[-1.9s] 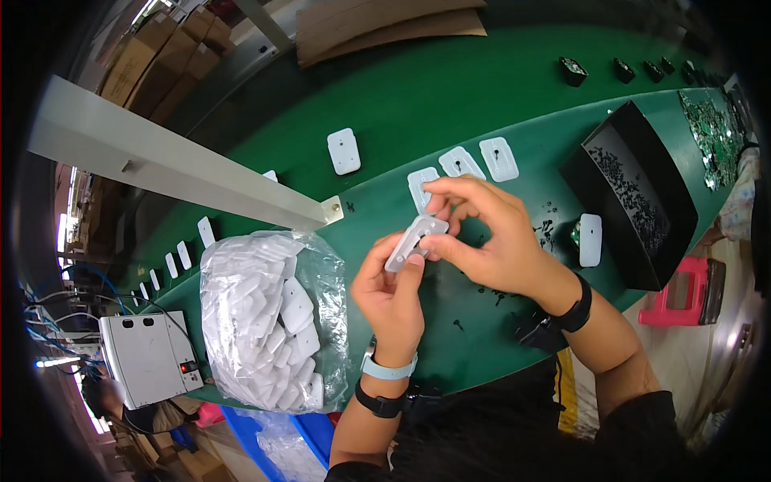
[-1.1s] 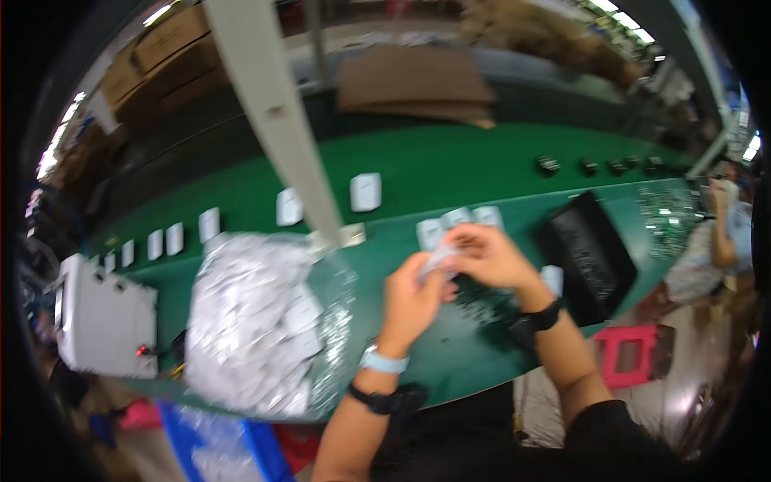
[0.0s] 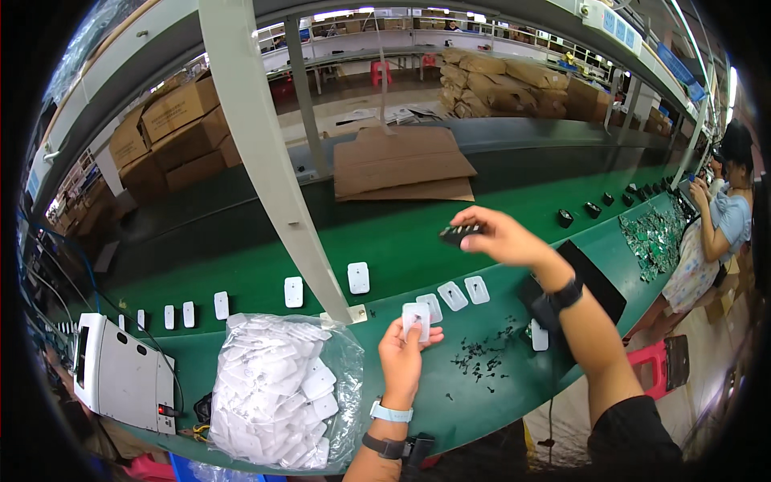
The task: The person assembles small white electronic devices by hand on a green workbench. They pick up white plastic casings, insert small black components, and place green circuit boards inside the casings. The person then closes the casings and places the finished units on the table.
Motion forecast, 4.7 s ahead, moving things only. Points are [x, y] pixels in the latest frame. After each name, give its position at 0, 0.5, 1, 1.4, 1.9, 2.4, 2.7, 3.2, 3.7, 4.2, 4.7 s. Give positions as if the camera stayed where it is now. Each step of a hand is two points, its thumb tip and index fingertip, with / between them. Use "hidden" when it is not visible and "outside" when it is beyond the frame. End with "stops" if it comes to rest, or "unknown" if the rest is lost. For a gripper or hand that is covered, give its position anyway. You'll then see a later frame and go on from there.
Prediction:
white plastic cover: [416, 322] [413, 317] [429, 320] [430, 320] [433, 327] [430, 328] [427, 329] [439, 336] [398, 324] [379, 328] [378, 325]
black casing with circuit board: [460, 234] [457, 312] [453, 316] [449, 317] [451, 321] [448, 324] [444, 321] [452, 320] [440, 337] [440, 360] [440, 360]
left hand: [416, 323]/[423, 316] [397, 321]/[409, 305] [424, 332]/[426, 316] [429, 336]/[428, 319] [438, 347]/[430, 327] [437, 350]/[428, 330] [435, 344]/[422, 324] [446, 351]/[434, 333] [383, 325]/[392, 310] [365, 326]/[373, 311] [369, 325]/[374, 310]
right hand: [463, 246]/[461, 226] [463, 312]/[449, 288] [449, 320]/[448, 305] [447, 325]/[445, 308] [451, 333]/[444, 311] [448, 337]/[444, 314] [445, 333]/[442, 315] [452, 339]/[446, 312] [452, 345]/[441, 326] [443, 333]/[438, 329] [411, 317]/[411, 312]

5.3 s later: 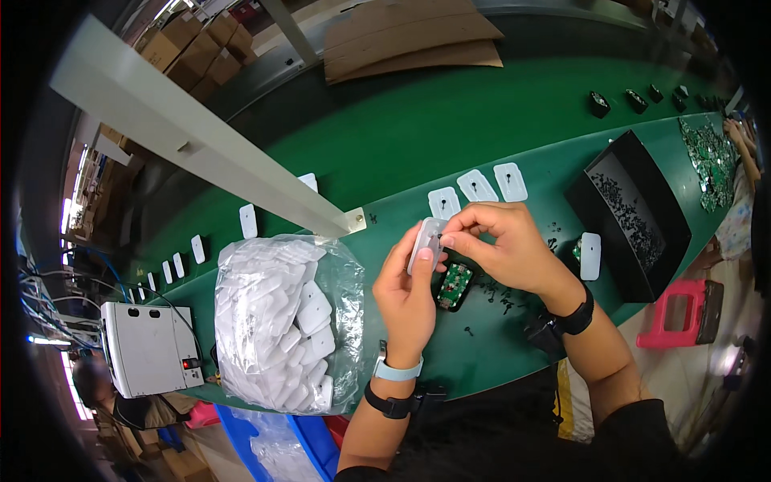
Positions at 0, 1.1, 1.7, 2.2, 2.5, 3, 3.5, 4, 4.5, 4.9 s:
white plastic cover: [426, 245] [425, 250] [429, 251] [407, 239] [416, 239] [425, 239] [425, 230] [443, 236] [437, 231] [434, 234]
black casing with circuit board: [454, 286] [454, 286] [454, 286] [453, 286] [451, 286] [459, 281] [471, 235] [463, 236] [454, 231] [453, 227]
small black pin: [435, 239] [434, 249] [439, 250] [409, 235] [412, 233] [417, 229] [423, 225] hidden hidden hidden
left hand: [424, 248]/[418, 222] [424, 253]/[424, 238] [430, 253]/[430, 244] [400, 240]/[410, 232] [415, 242]/[424, 235] [393, 237]/[425, 224] [414, 244]/[420, 215] [442, 257]/[445, 228] [448, 259]/[439, 230] [447, 261]/[422, 231]
right hand: [448, 241]/[450, 237] [446, 250]/[446, 225] [452, 258]/[444, 223] [477, 293]/[451, 263] [477, 299]/[449, 272] [484, 290]/[451, 261] [476, 233]/[465, 204] [470, 236]/[469, 209] [464, 236]/[457, 208] [460, 238]/[444, 207]

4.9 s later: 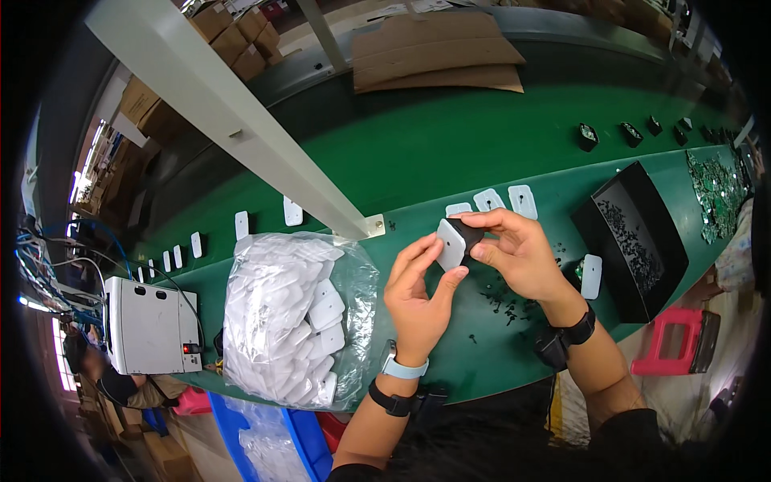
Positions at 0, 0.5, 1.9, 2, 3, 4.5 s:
white plastic cover: [449, 245] [449, 246] [479, 301] [479, 301] [389, 179] [389, 179]
black casing with circuit board: [467, 240] [462, 248] [483, 280] [483, 280] [419, 182] hidden
left hand: [459, 270]/[439, 241] [453, 273]/[440, 242] [472, 296]/[453, 274] [471, 295]/[452, 273] [439, 252]/[435, 249] [374, 259]/[383, 261]
right hand: [474, 250]/[462, 220] [466, 259]/[457, 232] [475, 307]/[471, 242] [474, 306]/[471, 242] [417, 152]/[422, 120] [473, 325]/[474, 320]

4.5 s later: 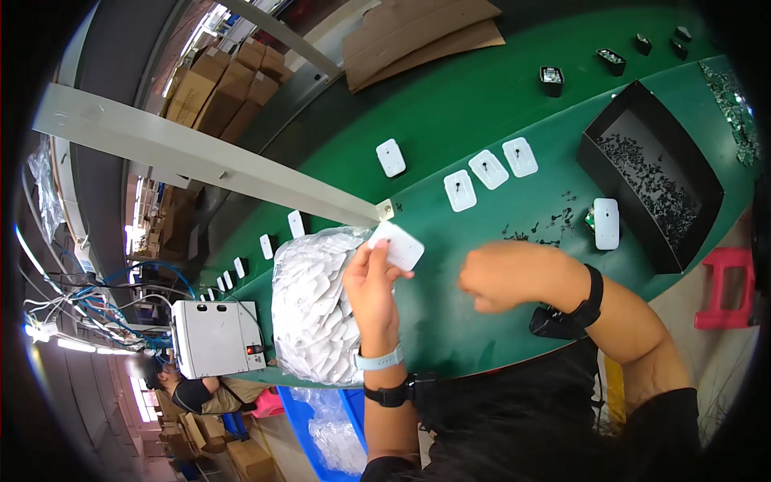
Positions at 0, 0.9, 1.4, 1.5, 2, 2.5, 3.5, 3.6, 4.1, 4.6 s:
white plastic cover: [396, 246] [421, 228] [447, 225] [452, 225] [460, 229] [454, 234] [448, 239] [441, 235] [441, 231] [443, 240]
small black pin: hidden hidden hidden hidden [467, 229] [458, 233] [453, 238] [445, 232] [448, 229] hidden
left hand: [377, 243]/[388, 244] [415, 228]/[423, 210] [443, 230]/[442, 211] [450, 232]/[453, 214] [463, 238]/[465, 219] [450, 238]/[460, 225] [452, 239]/[455, 230] [446, 235]/[448, 226] [447, 237]/[450, 221] [447, 239]/[450, 232]
right hand: [487, 292]/[488, 288] [497, 290]/[503, 283] [482, 241]/[483, 233] [480, 231]/[484, 224] [479, 234]/[483, 225] [468, 234]/[464, 219] [466, 236]/[468, 223] [462, 234]/[463, 220] [462, 231]/[468, 226] [452, 239]/[455, 222]

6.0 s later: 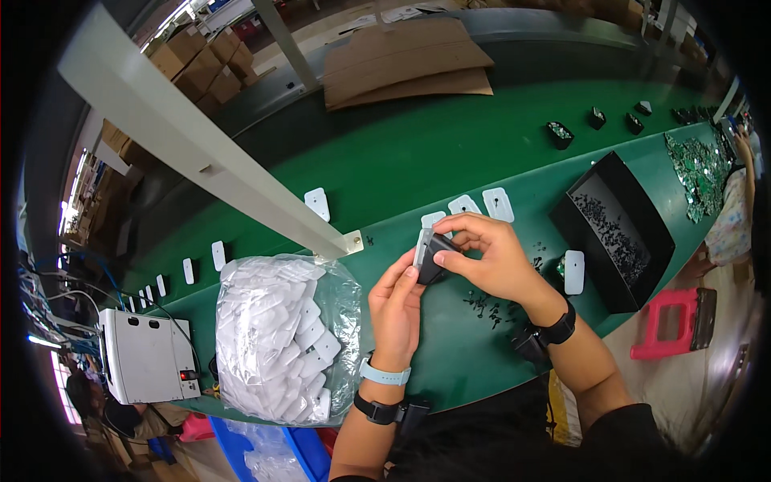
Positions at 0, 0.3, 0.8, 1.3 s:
white plastic cover: [422, 249] [426, 255] [425, 255] [415, 209]
black casing with circuit board: [437, 257] [445, 255] [445, 256] [418, 216]
left hand: [410, 268]/[418, 247] [420, 275]/[421, 253] [426, 282]/[420, 258] [431, 269]/[390, 240]
right hand: [439, 257]/[437, 231] [441, 256]/[438, 231] [442, 258]/[436, 235] [413, 212]/[407, 188]

